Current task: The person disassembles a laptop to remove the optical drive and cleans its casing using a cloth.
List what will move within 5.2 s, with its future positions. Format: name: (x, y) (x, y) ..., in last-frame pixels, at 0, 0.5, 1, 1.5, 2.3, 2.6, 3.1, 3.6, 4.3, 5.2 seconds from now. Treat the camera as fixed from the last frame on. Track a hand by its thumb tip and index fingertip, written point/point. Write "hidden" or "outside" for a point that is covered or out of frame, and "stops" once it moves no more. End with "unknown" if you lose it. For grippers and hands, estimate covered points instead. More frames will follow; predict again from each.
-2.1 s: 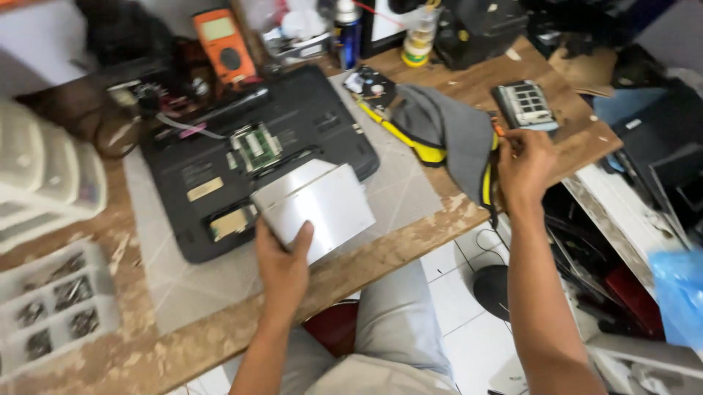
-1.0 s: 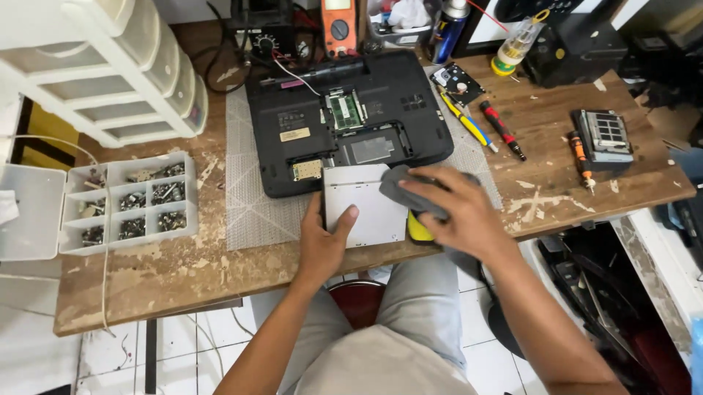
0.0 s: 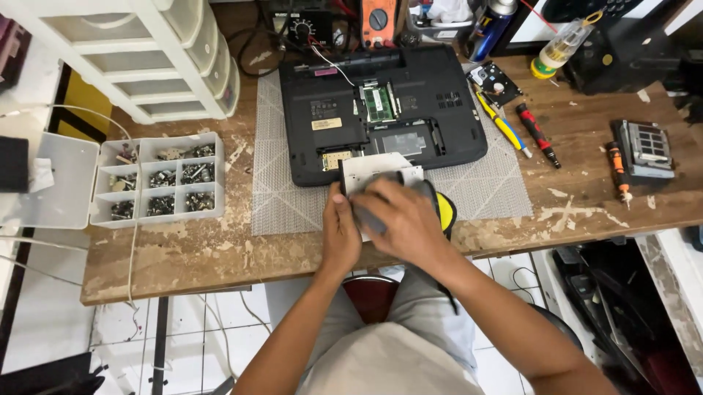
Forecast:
silver optical drive: (376, 181) (384, 194) (392, 203) (390, 208) (400, 204) (399, 205) (387, 211) (405, 210) (407, 215) (380, 161)
gray and yellow cloth: (417, 208) (471, 214) (458, 197) (446, 191) (459, 145) (461, 123) (420, 210) (495, 201) (481, 208) (422, 134)
left hand: (330, 195)/(362, 188) (344, 188)/(356, 178) (390, 207)/(370, 186) (385, 204)/(374, 191) (389, 204)/(379, 189) (389, 207)/(379, 187) (387, 209)/(375, 194) (400, 211)/(386, 201) (395, 215)/(384, 204) (374, 103)/(361, 136)
right hand: (364, 222)/(356, 203) (439, 204)/(435, 188) (409, 182)/(404, 170) (389, 193)/(384, 179) (451, 99)/(454, 86) (436, 93)/(451, 76) (395, 188)/(380, 168) (477, 179)/(471, 156) (452, 195)/(451, 190) (399, 106)/(403, 79)

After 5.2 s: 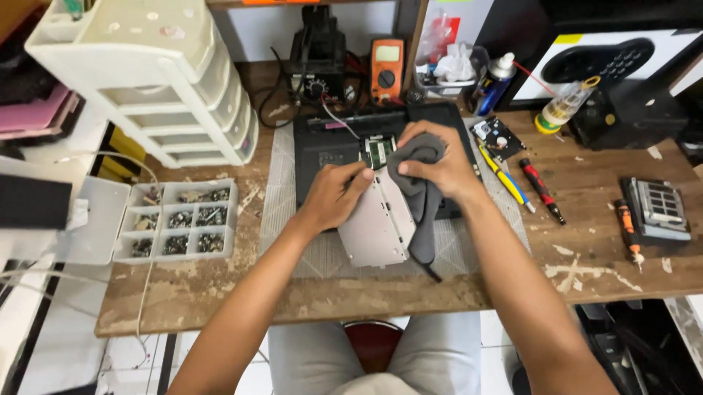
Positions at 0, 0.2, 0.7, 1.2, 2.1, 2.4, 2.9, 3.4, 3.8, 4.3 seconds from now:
gray and yellow cloth: (420, 192) (416, 191) (415, 195) (422, 210) (417, 209) (414, 210) (414, 211) (417, 207) (418, 212) (424, 212)
right hand: (394, 170)/(399, 145) (392, 169)/(395, 158) (391, 173)/(393, 164) (397, 208)/(402, 199) (393, 193)/(386, 184) (388, 182)/(387, 175) (387, 175)/(393, 177) (395, 172)/(402, 173) (396, 197)/(398, 194) (395, 194)/(398, 190)

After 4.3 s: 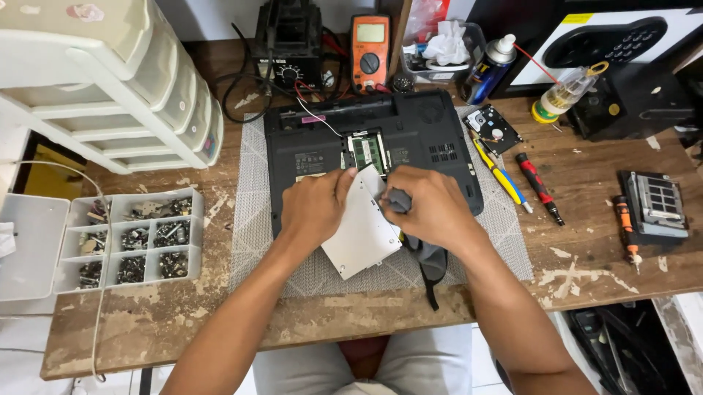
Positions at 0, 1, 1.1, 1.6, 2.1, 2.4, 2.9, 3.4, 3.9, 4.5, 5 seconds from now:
silver optical drive: (360, 225) (348, 210) (349, 210) (348, 207) (346, 209) (347, 209) (347, 201) (346, 201) (352, 222) (355, 227) (354, 219)
gray and yellow cloth: (422, 237) (415, 236) (418, 235) (412, 216) (412, 216) (412, 216) (415, 220) (408, 224) (416, 226) (419, 231) (422, 224)
left hand: (352, 171)/(344, 198) (326, 161)/(322, 192) (325, 160)/(322, 192) (320, 160)/(322, 187) (321, 159)/(323, 192) (318, 159)/(318, 194) (304, 155)/(314, 191) (299, 155)/(311, 194) (332, 166)/(329, 205) (333, 168)/(330, 206) (324, 162)/(327, 202)
right hand: (386, 206)/(389, 203) (396, 214)/(395, 209) (398, 213)/(398, 207) (490, 213)/(518, 197) (551, 216)/(574, 195) (409, 206)/(416, 174) (387, 200)/(383, 194) (381, 197)/(379, 190) (379, 185)/(373, 182) (387, 216)/(385, 213) (395, 196)/(394, 184)

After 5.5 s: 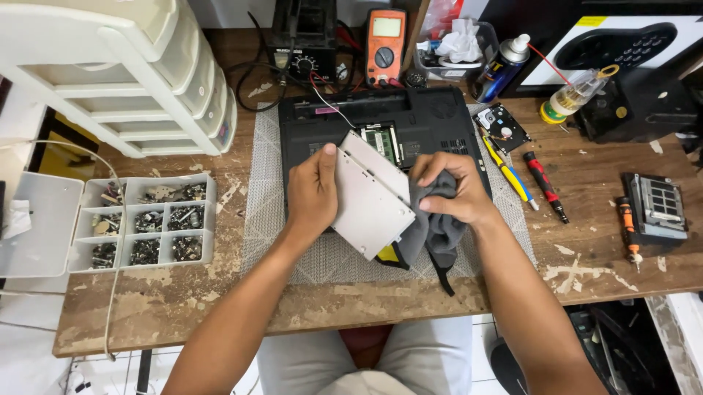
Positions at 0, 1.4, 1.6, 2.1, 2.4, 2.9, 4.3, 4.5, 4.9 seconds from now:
silver optical drive: (371, 197) (368, 178) (369, 177) (361, 154) (347, 151) (363, 150) (387, 164) (394, 171) (392, 182)
gray and yellow cloth: (432, 222) (424, 214) (425, 214) (428, 206) (424, 206) (417, 199) (422, 219) (429, 203) (429, 200)
left hand: (325, 146)/(336, 184) (369, 145)/(359, 162) (361, 144)/(354, 159) (360, 150)/(342, 143) (334, 147)/(312, 131) (367, 168)/(357, 151) (381, 198)/(377, 172) (393, 200)/(394, 163) (392, 200)/(395, 173)
right hand: (414, 206)/(420, 187) (413, 188)/(421, 149) (413, 189)/(423, 148) (420, 167)/(428, 156) (420, 167)/(431, 157) (414, 156)/(422, 149) (397, 172)/(394, 171) (426, 148)/(428, 144) (439, 144)/(439, 139)

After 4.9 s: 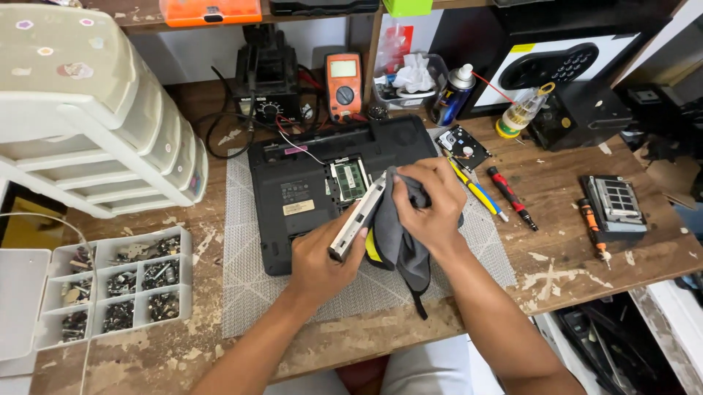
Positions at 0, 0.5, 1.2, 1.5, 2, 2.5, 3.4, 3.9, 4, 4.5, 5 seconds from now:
silver optical drive: (359, 215) (355, 216) (353, 210) (356, 212) (353, 209) (361, 209) (333, 204) (330, 191) (333, 193) (338, 195) (335, 190)
gray and yellow cloth: (398, 228) (391, 237) (385, 233) (386, 234) (378, 254) (382, 242) (410, 223) (374, 251) (375, 250) (402, 223) (380, 240)
left hand: (362, 233)/(361, 206) (360, 229)/(358, 204) (356, 226)/(353, 202) (361, 225)/(357, 200) (356, 228)/(353, 199) (359, 238)/(357, 200) (326, 213)/(318, 207) (310, 194)/(311, 184) stops
right hand: (398, 175)/(397, 170) (393, 174)/(384, 172) (382, 185)/(376, 181) (380, 186)/(374, 183) (359, 216)/(354, 218) (353, 244)/(350, 244) (416, 177)/(423, 162) (359, 227)/(362, 225) (357, 226)/(363, 224) (409, 183)/(421, 175) (371, 211)/(377, 207)

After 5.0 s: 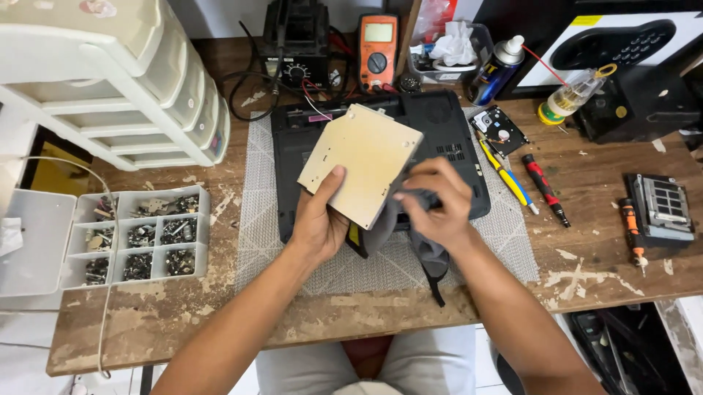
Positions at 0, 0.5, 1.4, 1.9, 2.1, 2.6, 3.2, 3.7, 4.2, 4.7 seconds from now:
silver optical drive: (361, 165) (363, 175) (354, 185) (375, 198) (386, 212) (365, 190) (363, 191) (333, 174) (352, 189) (334, 180)
gray and yellow cloth: (404, 222) (426, 212) (418, 237) (420, 237) (429, 228) (417, 217) (416, 221) (423, 210) (408, 208) (404, 214)
left hand: (340, 167)/(341, 156) (347, 164)/(345, 155) (343, 157)/(331, 164) (377, 188)/(357, 144) (391, 205)/(384, 157) (315, 174)/(380, 181) (323, 185)/(377, 175) (273, 173)/(351, 147) (309, 188)/(370, 167) (293, 189)/(337, 144)
right hand: (397, 190)/(404, 186) (446, 153)/(446, 147) (411, 215)/(411, 198) (416, 205)/(417, 186) (415, 181)/(418, 142) (412, 162)/(401, 163) (420, 163)/(432, 149) (440, 163)/(450, 160) (393, 185)/(416, 167) (383, 189)/(374, 171)

